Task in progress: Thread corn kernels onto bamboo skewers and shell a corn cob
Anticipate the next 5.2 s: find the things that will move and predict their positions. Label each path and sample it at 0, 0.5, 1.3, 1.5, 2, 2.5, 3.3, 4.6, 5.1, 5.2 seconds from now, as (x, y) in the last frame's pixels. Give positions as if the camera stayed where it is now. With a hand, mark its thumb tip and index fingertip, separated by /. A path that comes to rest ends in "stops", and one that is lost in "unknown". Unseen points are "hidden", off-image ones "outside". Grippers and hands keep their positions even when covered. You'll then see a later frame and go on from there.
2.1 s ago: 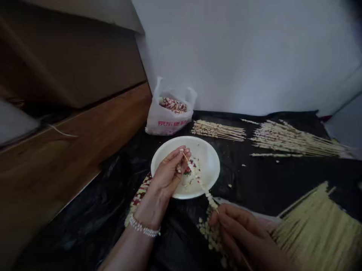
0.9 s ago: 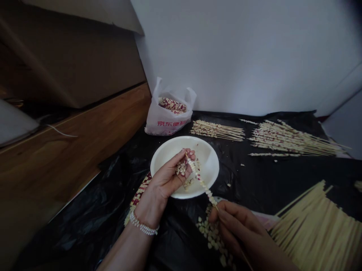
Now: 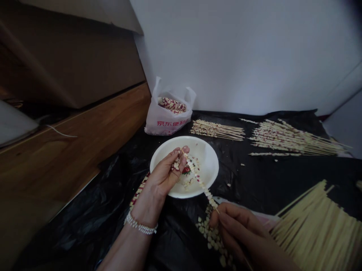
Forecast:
left hand: (180, 153)/(180, 146) (180, 153)/(180, 142) (180, 154)/(179, 144) (182, 154)/(181, 145) (181, 151)/(184, 147) (184, 152)/(188, 146) (181, 155)/(182, 145) stops

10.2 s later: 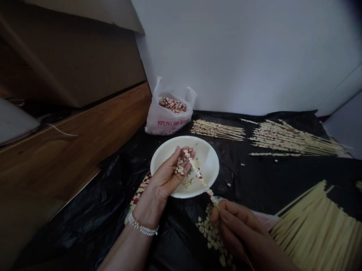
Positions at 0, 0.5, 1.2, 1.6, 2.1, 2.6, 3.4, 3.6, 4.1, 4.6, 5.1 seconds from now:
right hand: (218, 209)/(212, 223) (219, 211)/(212, 225) (216, 211)/(210, 225) (217, 212)/(213, 228) (215, 206)/(211, 223) (215, 207)/(210, 223) (215, 209)/(210, 227) (214, 210)/(210, 228) (216, 211)/(211, 227) (214, 206)/(210, 221) (211, 202)/(207, 215)

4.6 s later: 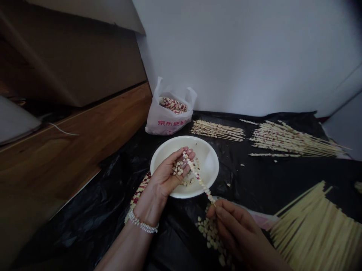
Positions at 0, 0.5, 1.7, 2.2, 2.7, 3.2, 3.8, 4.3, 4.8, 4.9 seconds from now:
handful of white and red corn kernels: (179, 168) (180, 168) hidden (175, 166) (180, 163) (177, 160) stops
right hand: (214, 206)/(209, 221) (211, 202)/(207, 215) (212, 201)/(207, 217) (215, 202)/(210, 218) (215, 202)/(210, 217) (215, 204)/(210, 220) (213, 211)/(209, 230) stops

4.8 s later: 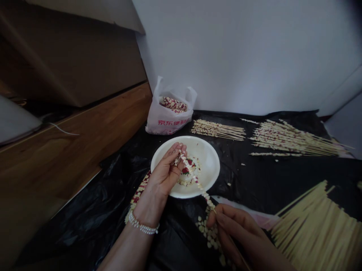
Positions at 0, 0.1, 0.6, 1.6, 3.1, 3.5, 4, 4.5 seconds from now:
left hand: (179, 153)/(178, 143) (179, 153)/(177, 142) (181, 153)/(178, 142) (179, 150)/(185, 146) (180, 157)/(180, 145) (172, 151)/(178, 145) (174, 154)/(178, 145) (177, 153)/(179, 143)
right hand: (213, 211)/(210, 230) (214, 210)/(210, 229) (217, 210)/(212, 227) (217, 206)/(212, 219) (217, 210)/(212, 224) (216, 209)/(211, 224) (213, 211)/(211, 231) (214, 210)/(212, 228)

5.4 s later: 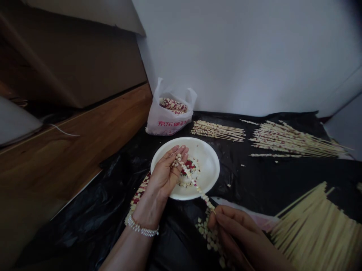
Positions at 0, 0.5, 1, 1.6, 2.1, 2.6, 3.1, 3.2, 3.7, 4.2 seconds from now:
handful of white and red corn kernels: (176, 162) (175, 161) (177, 160) (174, 155) (174, 155) (173, 155) (175, 156) (175, 156) (175, 165) (176, 165)
right hand: (213, 211)/(210, 230) (216, 207)/(212, 224) (216, 211)/(211, 229) (218, 210)/(212, 226) (217, 211)/(211, 229) (219, 208)/(213, 225) stops

